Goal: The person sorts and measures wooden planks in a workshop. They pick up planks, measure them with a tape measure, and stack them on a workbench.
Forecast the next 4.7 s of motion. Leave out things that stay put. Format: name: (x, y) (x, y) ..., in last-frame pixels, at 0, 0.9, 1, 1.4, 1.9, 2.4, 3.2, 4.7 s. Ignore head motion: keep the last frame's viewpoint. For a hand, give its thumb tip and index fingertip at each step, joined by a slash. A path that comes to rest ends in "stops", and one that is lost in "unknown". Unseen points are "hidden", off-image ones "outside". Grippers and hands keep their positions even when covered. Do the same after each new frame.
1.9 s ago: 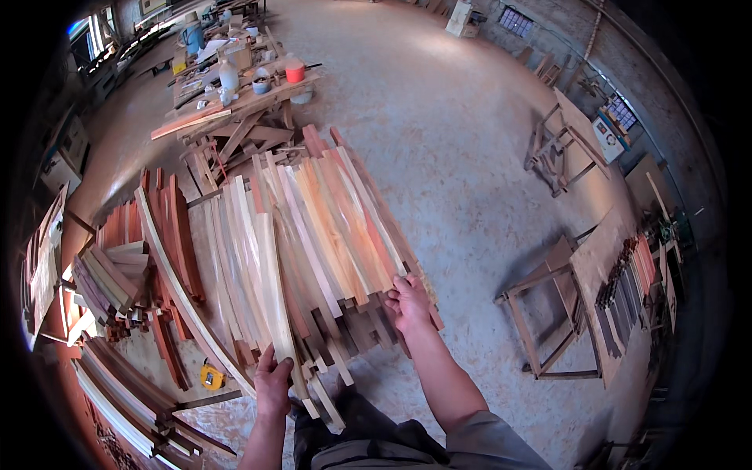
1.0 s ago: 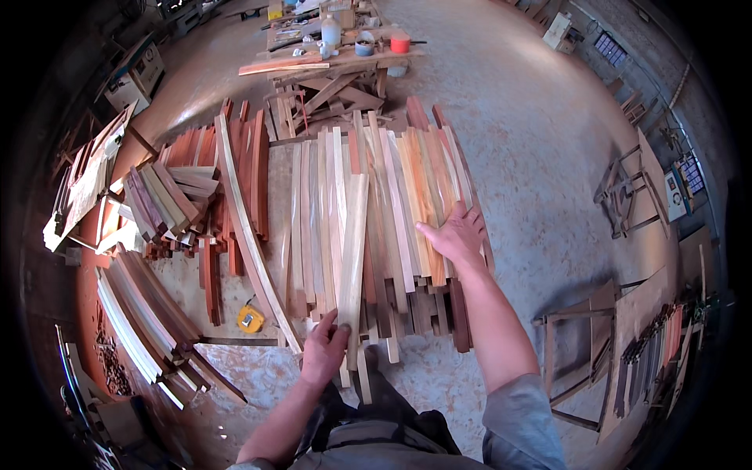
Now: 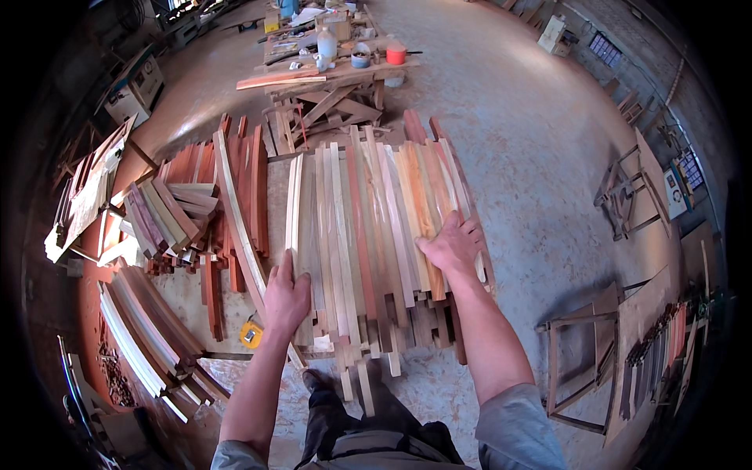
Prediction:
pale wooden plank: (293, 235) (312, 238) stops
reddish wooden plank: (358, 235) (363, 229) (363, 228) (370, 220) (367, 216) (415, 233) (431, 257) (326, 334)
bundle of orange and tan planks: (430, 214) (430, 213) (430, 213) (430, 213) (426, 211) (431, 216) (442, 251) (421, 282)
left hand: (301, 278)/(285, 252) (376, 309)/(376, 284) (375, 307)/(375, 284) (377, 311)/(373, 285) (369, 270)/(366, 273) (401, 317)/(398, 298) (432, 343)/(406, 310) (410, 377)/(376, 335)
right hand: (425, 243)/(459, 215) (423, 242)/(459, 214) (422, 241)/(459, 214) (424, 242)/(461, 216) (421, 242)/(457, 218) (420, 243)/(456, 214) (459, 275)/(480, 258) (439, 357)/(454, 320)

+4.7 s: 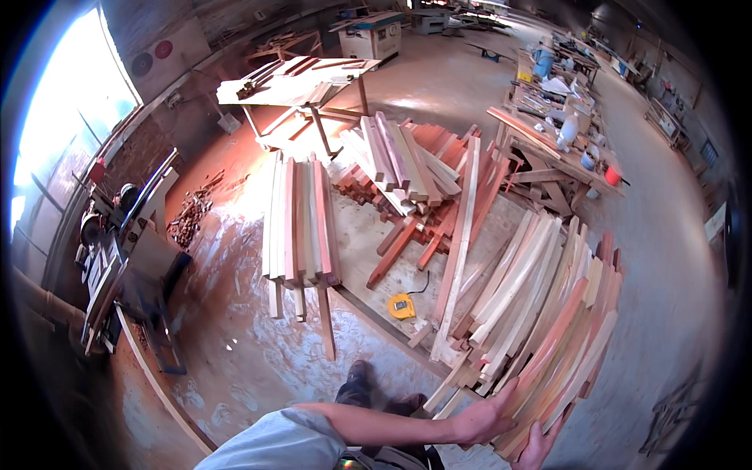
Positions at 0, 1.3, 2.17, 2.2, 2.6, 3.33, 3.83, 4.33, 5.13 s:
reddish wooden plank: (549, 342) (212, 195) (98, 215) (96, 218) (90, 253) (92, 309) (97, 309) (96, 309) hidden
bundle of orange and tan planks: (566, 358) (245, 197) (115, 205) (113, 209) (101, 242) (98, 292) (102, 293) (103, 287) hidden
left hand: (514, 419)/(515, 374) (266, 264)/(243, 240) (135, 243)/(129, 240) (134, 245)/(126, 243) (117, 252)/(110, 263) (112, 283)/(110, 298) (115, 293)/(119, 307) (112, 285)/(119, 292) (153, 309)/(164, 322)
right hand: (538, 419)/(561, 400) (291, 243)/(304, 208) (140, 223)/(147, 196) (138, 225)/(144, 200) (118, 239)/(119, 227) (105, 277)/(106, 281) (109, 274)/(111, 272) (117, 273)/(118, 273) (91, 280)/(88, 289)

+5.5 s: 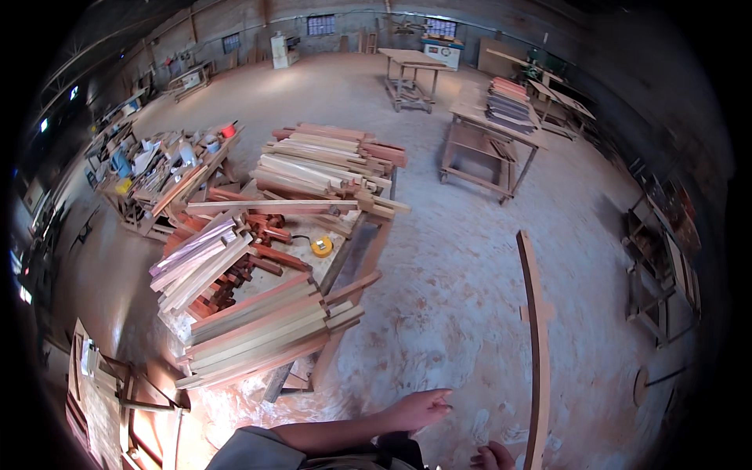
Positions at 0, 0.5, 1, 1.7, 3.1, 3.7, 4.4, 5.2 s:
pale wooden plank: (300, 176) (300, 176) (300, 176) (300, 176) (300, 176) (307, 181) (263, 191) (249, 198)
pale wooden plank: hidden hidden hidden (304, 166) (304, 166) (304, 166) (302, 175) (324, 159)
brown wooden plank: hidden hidden hidden (309, 215) (324, 233) (320, 213) stops
left hand: (447, 410)/(448, 392) (398, 278)/(389, 262) (355, 199)/(334, 202) (321, 233)/(313, 241) (379, 246)/(377, 253) (349, 224)/(338, 233) (292, 201)/(294, 205) (314, 227)/(311, 230)
right hand: (488, 450)/(486, 443) (475, 303)/(473, 301) (444, 221)/(442, 219) (428, 202)/(425, 205) (316, 192)/(311, 174) (330, 188)/(325, 190) (343, 192)/(341, 195) (357, 175)/(358, 183)

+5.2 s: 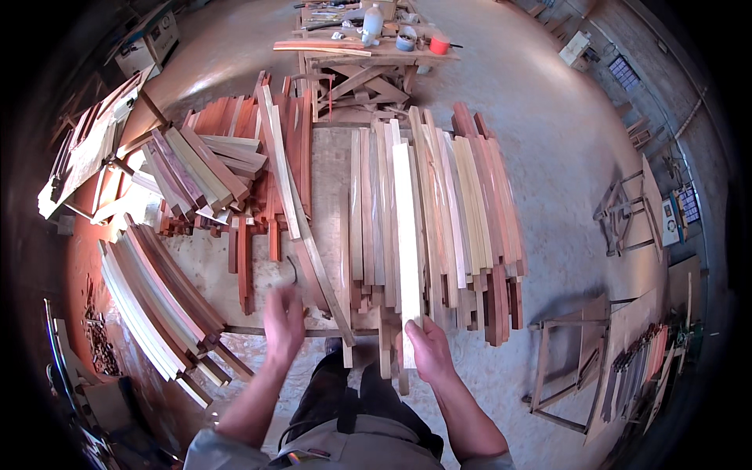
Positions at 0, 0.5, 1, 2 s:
pale wooden plank: (408, 253) (419, 260) (267, 302) (338, 298)
left hand: (294, 297)/(290, 293) (337, 367)/(341, 361) (302, 370)/(300, 360) (343, 334)/(331, 320)
right hand: (409, 321)/(399, 326) (442, 321)/(419, 341) (379, 356)/(380, 356) (354, 373)/(357, 357)

